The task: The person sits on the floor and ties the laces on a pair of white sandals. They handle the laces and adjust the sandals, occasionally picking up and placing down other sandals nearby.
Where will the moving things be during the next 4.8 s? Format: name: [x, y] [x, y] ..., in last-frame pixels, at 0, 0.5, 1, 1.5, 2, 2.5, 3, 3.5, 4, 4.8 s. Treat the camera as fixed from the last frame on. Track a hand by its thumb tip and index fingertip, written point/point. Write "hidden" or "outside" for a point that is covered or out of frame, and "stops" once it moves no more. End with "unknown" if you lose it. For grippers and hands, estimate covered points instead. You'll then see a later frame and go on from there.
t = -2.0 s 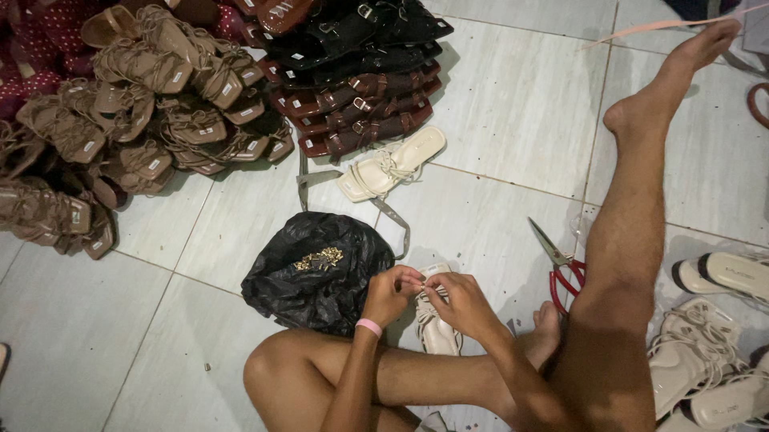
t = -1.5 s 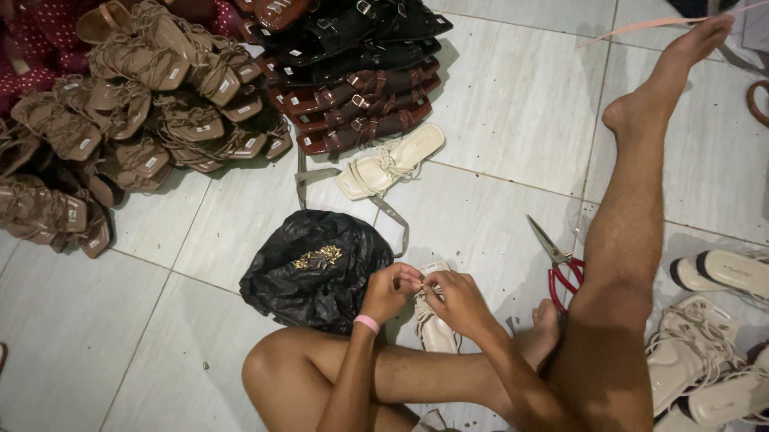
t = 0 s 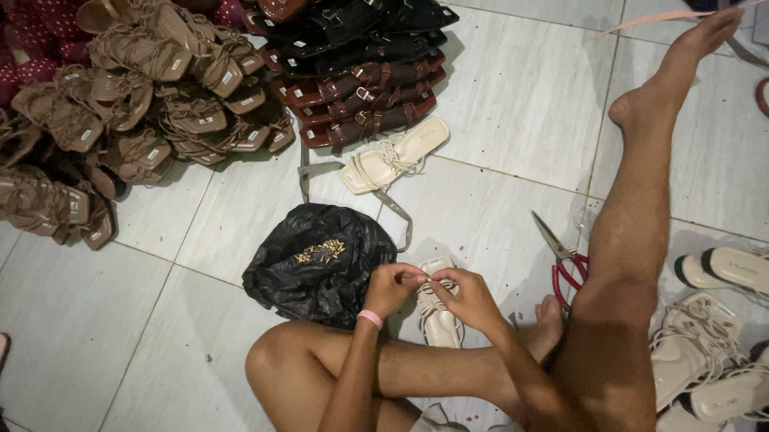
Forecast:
left hand: [422, 279]/[423, 275] [422, 281]/[422, 276] [423, 276]/[423, 272] [425, 276]/[425, 272] [395, 310]/[397, 307] [407, 311]/[405, 310] [400, 304]/[405, 301] [392, 293]/[392, 289] [394, 283]/[396, 277] [425, 298]/[422, 289]
right hand: [433, 284]/[433, 277] [433, 285]/[436, 279] [432, 284]/[434, 277] [431, 284]/[435, 275] [506, 306]/[509, 293] [481, 302]/[481, 293] [468, 303]/[464, 293] [475, 289]/[474, 278] [461, 282]/[463, 280] [446, 284]/[452, 262]

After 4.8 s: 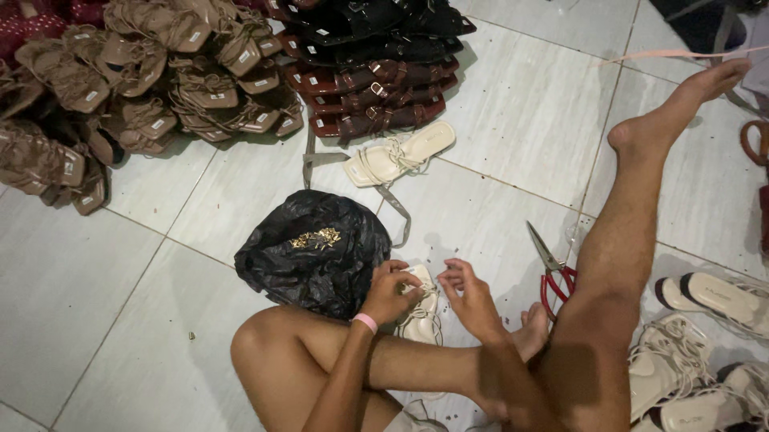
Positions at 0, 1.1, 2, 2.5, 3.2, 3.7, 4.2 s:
white lace-up sandal: [419, 312] [420, 312] [419, 310] [416, 324] [414, 290] [417, 294] [421, 319]
left hand: [419, 293]/[416, 285] [418, 290]/[418, 281] [418, 293]/[417, 288] [423, 283]/[419, 276] [417, 282]/[412, 267] [425, 283]/[421, 271] [420, 291]/[418, 269]
right hand: [442, 280]/[449, 260] [433, 286]/[431, 260] [472, 267]/[475, 258] [354, 250]/[353, 238] [329, 244]/[335, 239] [335, 244]/[337, 236] [390, 259]/[387, 248]

